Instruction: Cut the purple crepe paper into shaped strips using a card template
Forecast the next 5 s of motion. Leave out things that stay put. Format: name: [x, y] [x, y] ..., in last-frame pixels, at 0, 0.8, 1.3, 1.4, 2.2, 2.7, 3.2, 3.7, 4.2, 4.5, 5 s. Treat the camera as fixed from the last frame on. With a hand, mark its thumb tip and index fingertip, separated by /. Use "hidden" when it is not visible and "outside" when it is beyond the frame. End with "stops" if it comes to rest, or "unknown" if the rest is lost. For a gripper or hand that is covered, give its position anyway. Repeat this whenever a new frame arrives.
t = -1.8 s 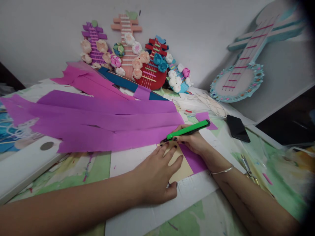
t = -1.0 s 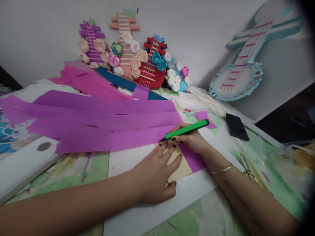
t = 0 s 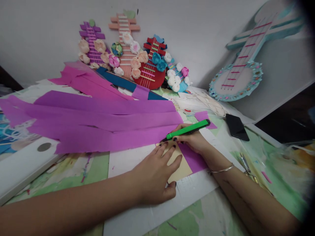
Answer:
green utility knife: [187, 130] [189, 129] [190, 129] [190, 129] [193, 128] [195, 128] stops
right hand: [173, 138]/[175, 134] [174, 138]/[176, 134] [175, 138]/[178, 134] [175, 138]/[178, 134] [178, 137]/[180, 133] [180, 137]/[182, 134] stops

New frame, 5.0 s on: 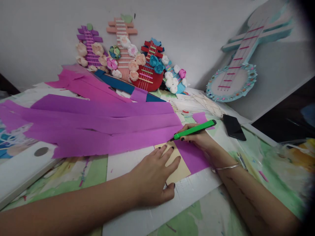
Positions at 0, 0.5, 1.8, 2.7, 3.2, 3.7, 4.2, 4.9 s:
green utility knife: [194, 129] [195, 129] [198, 128] [202, 125] [204, 124] [202, 125] [192, 129] [192, 131]
pale yellow card template: [172, 165] [172, 165] [172, 165] [172, 164] [163, 196] [148, 198] [133, 201] [133, 201]
right hand: [180, 139]/[181, 135] [181, 138]/[183, 135] [185, 137]/[186, 134] [190, 128]/[191, 126] [196, 120]/[189, 120] [196, 125]/[198, 120] [194, 132]/[191, 124] [191, 130]/[191, 124]

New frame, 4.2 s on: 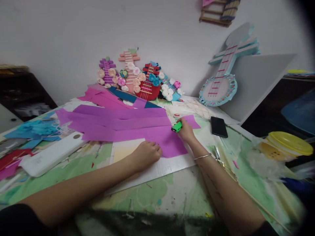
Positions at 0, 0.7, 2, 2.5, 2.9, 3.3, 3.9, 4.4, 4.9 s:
left hand: [155, 152]/[156, 154] [159, 150]/[161, 151] [155, 147]/[158, 148] [154, 145]/[157, 147] [155, 146]/[156, 149] [159, 149]/[161, 151] [160, 150]/[161, 151] [153, 146]/[157, 149] [152, 140]/[154, 141]

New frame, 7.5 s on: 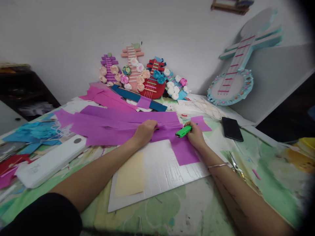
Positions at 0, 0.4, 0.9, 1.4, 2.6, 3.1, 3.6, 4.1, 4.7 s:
left hand: [157, 126]/[157, 129] [157, 125]/[157, 128] [157, 124]/[158, 127] [158, 123]/[159, 127] [159, 123]/[159, 126] [165, 134]/[162, 126] [164, 129]/[163, 131] stops

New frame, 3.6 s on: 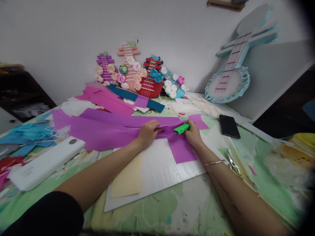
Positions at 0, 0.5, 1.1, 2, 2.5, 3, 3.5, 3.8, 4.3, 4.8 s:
green utility knife: [183, 128] [183, 128] [182, 129] [185, 131] [185, 131] [187, 129] [189, 134] [188, 135] [181, 140] [184, 142]
large purple crepe paper sheet: [121, 134] [121, 134] [122, 135] [121, 132] [121, 132] [121, 130] [121, 130] [119, 132] [117, 129] [117, 129]
left hand: [161, 128]/[160, 130] [162, 128]/[161, 129] [163, 127]/[162, 129] [148, 118]/[144, 114] [138, 114]/[137, 111] [152, 116]/[148, 115] [159, 144]/[161, 145] [158, 143]/[158, 145] [159, 145]/[162, 142] [161, 149]/[165, 139]
right hand: [184, 131]/[182, 125] [185, 131]/[183, 124] [185, 131]/[182, 124] [186, 133]/[184, 128] [188, 134]/[184, 128] [188, 134]/[187, 127] [188, 138]/[186, 130] [190, 138]/[186, 130] [178, 142]/[175, 136] [180, 143]/[176, 138]

